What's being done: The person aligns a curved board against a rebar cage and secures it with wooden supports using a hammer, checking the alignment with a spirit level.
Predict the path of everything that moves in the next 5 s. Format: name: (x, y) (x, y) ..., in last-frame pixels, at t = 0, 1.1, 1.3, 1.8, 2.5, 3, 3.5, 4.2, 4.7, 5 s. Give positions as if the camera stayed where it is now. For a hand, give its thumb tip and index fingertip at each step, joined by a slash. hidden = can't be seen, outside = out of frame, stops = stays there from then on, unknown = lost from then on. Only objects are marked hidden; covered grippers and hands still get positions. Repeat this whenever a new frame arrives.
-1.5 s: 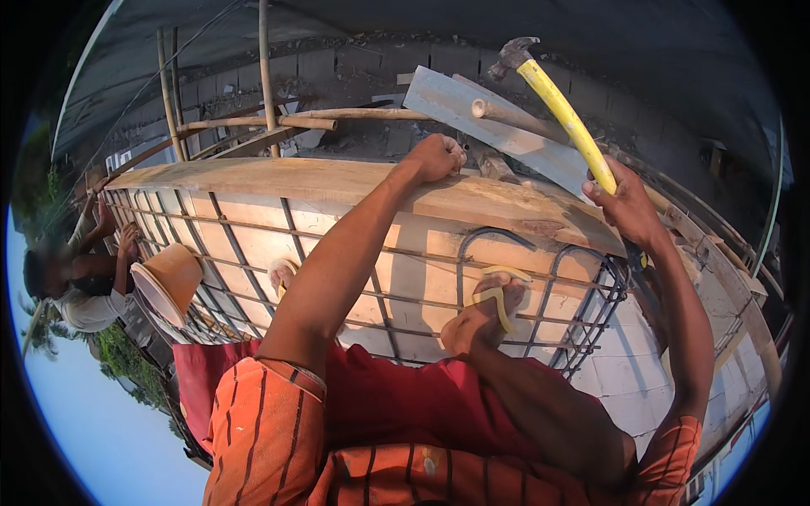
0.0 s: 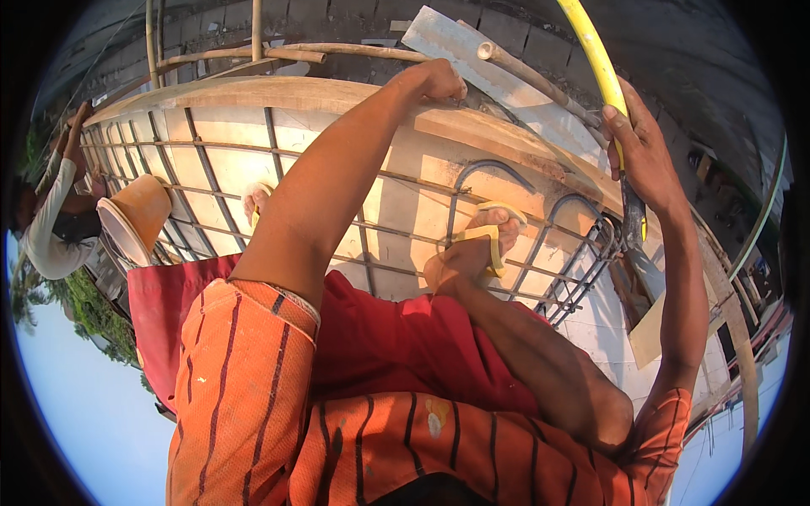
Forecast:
claw hammer with yellow handle: (602, 70) (657, 54) (539, 87) (566, 63) hidden (678, 21) (565, 79) hidden hidden hidden
left hand: (459, 93)/(452, 94) (422, 98)/(420, 98) (416, 95)/(414, 95) (417, 102)/(411, 102) (419, 99)/(419, 100) (419, 102)/(418, 101) (424, 100)/(417, 102) (78, 113)/(81, 96) (137, 195)/(138, 188) (149, 179)/(150, 174)
right hand: (606, 108)/(605, 82) (631, 75)/(651, 53) (571, 124)/(556, 92) (594, 96)/(575, 66) (691, 24)/(689, 8) (653, 30)/(661, 19) (571, 114)/(573, 93) unknown

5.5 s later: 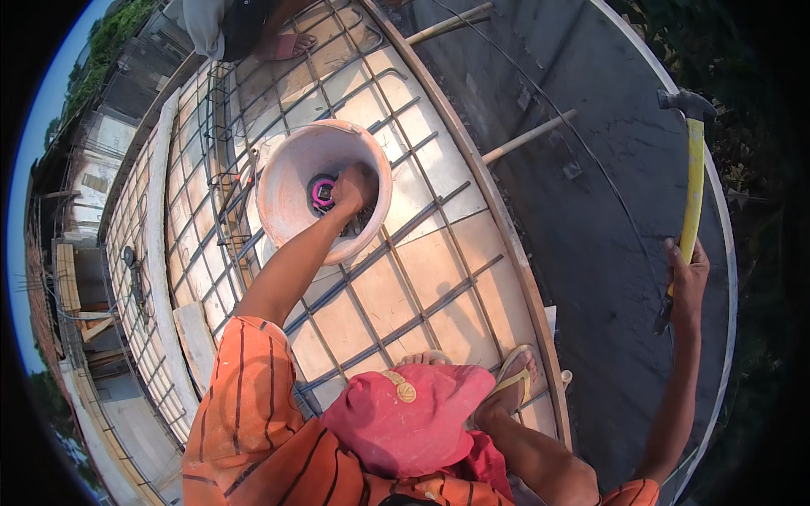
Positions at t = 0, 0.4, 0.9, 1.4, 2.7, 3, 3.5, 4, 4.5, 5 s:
claw hammer with yellow handle: (692, 209) (632, 199) (629, 203) (624, 217) (645, 248) (636, 249) (625, 248) (628, 263) (625, 268) (617, 273)
small metal nail: hidden hidden hidden hidden (443, 103) (314, 123) (308, 124) (304, 126) (300, 127) (488, 123)
left hand: (372, 175)/(366, 170) (342, 179)/(348, 179) (343, 184)/(337, 188) (348, 189)/(342, 183) (433, 114)/(432, 106) (314, 124)/(313, 114) (356, 177)/(347, 171) (353, 178)/(346, 173) (292, 111)/(288, 107) (490, 127)/(490, 127)
right hand: (668, 239)/(673, 242) (615, 228)/(619, 235) (609, 225)/(610, 232) (604, 237)/(606, 243) (626, 279)/(625, 272) (618, 279)/(619, 270) (608, 281)/(611, 271) (609, 291)/(612, 281) (608, 297)/(609, 289) (599, 297)/(600, 289)

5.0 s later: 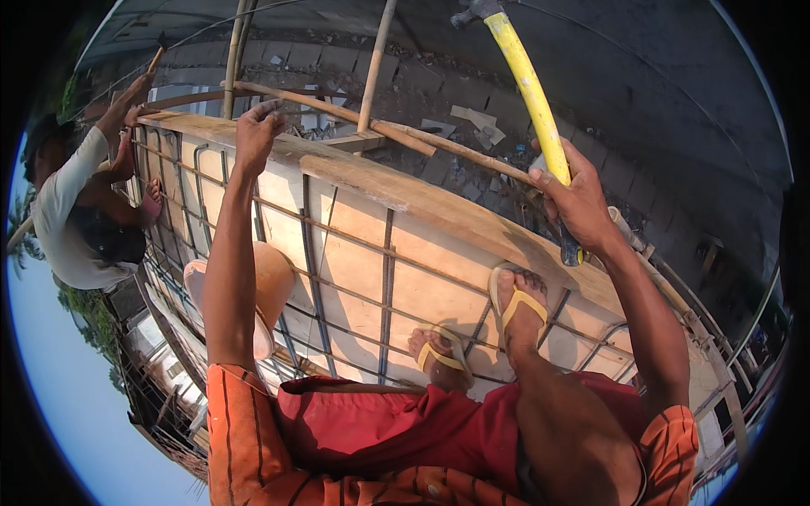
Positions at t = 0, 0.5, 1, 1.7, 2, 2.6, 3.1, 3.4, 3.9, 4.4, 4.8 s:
claw hammer with yellow handle: (539, 111) (566, 134) (542, 133) (458, 155) (407, 148) (397, 157) (408, 155) (476, 33) (495, 36) (493, 43) (406, 105)
small metal nail: (273, 105) (344, 126) hidden hidden hidden hidden hidden hidden hidden hidden hidden
left hand: (277, 108)/(282, 103) (351, 132)/(347, 138) (338, 143)/(338, 139) (355, 134)/(353, 135) (351, 137)/(345, 135) (341, 143)/(337, 139) (290, 143)/(247, 144) (295, 137)/(268, 148) (291, 145)/(261, 154) stops
right hand: (531, 173)/(535, 148) (552, 184)/(556, 166) (536, 189)/(541, 164) (463, 192)/(465, 182) (418, 177)/(421, 168) (408, 179)/(409, 181) (416, 171)/(416, 181) (462, 49)/(465, 50) outside/(475, 1) outside (414, 119)/(419, 134)

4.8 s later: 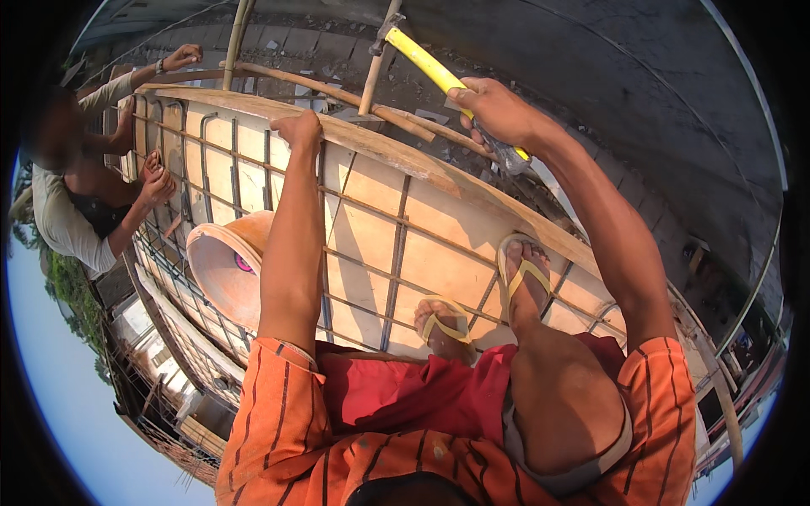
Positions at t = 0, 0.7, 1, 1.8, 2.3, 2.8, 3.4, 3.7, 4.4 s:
claw hammer with yellow handle: (443, 78) (542, 25) (444, 109) (513, 74) (527, 137) (527, 138) (522, 146) (518, 152) (518, 151)
left hand: (308, 115)/(273, 125) (311, 112)/(280, 119) (314, 112)/(282, 121) (282, 109)/(286, 111) (261, 218)/(260, 209) (266, 218)/(262, 210) (279, 212)/(273, 202) (283, 203)/(281, 198) (255, 222)/(253, 214)
right hand: (450, 91)/(451, 106) outside (453, 119)/(456, 134) (506, 130)/(509, 112) (522, 189)/(532, 186) (527, 198)/(536, 195) (521, 201)/(531, 196) (518, 208)/(527, 201) (510, 209)/(517, 201)

